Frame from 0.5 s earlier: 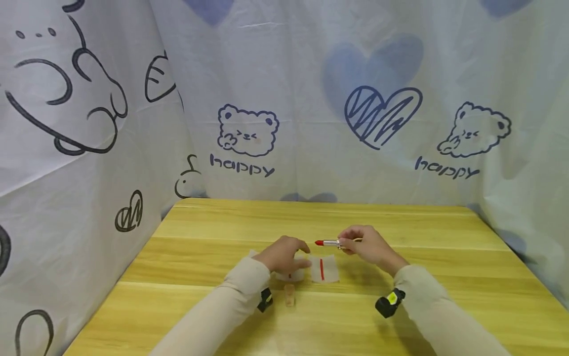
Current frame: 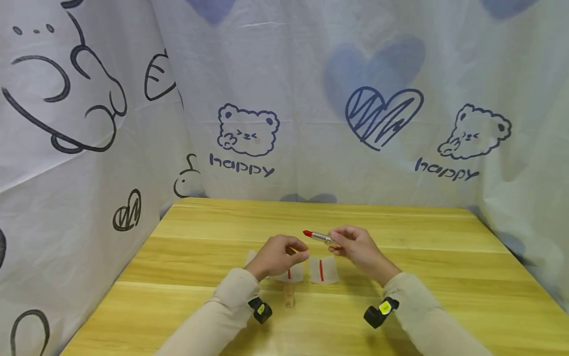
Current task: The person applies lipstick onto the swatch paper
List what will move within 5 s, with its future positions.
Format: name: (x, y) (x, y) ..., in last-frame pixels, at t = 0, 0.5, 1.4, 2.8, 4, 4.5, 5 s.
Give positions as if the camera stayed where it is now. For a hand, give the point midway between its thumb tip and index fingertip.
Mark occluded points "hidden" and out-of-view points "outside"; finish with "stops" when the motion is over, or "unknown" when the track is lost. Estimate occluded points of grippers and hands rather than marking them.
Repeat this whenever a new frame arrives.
red lipstick in silver tube: (322, 237) (313, 240) (309, 245) (318, 249) (316, 264) (313, 269) (311, 272)
clear pinkish lipstick cap: (289, 296) (289, 296) (289, 296) (289, 296) (292, 271) (291, 272) (297, 272)
left hand: (306, 249) (305, 241) (305, 235) (292, 254) (294, 276) (298, 268) (301, 270)
right hand: (325, 231) (315, 233) (310, 239) (317, 249) (315, 260) (313, 265) (311, 266)

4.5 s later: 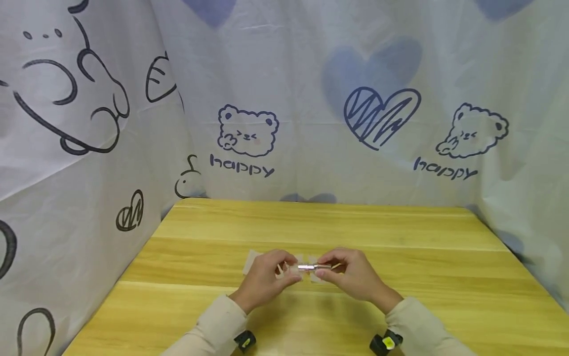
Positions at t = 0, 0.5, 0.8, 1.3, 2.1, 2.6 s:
red lipstick in silver tube: (312, 267) (310, 270) (310, 273) (311, 278) (350, 261) (353, 266)
clear pinkish lipstick cap: (291, 270) (296, 270) (299, 273) (301, 274) (350, 254) (353, 258)
left hand: (298, 266) (300, 268) (302, 270) (302, 270) (258, 278) (258, 278)
right hand: (312, 263) (311, 264) (311, 265) (307, 273) (342, 260) (346, 263)

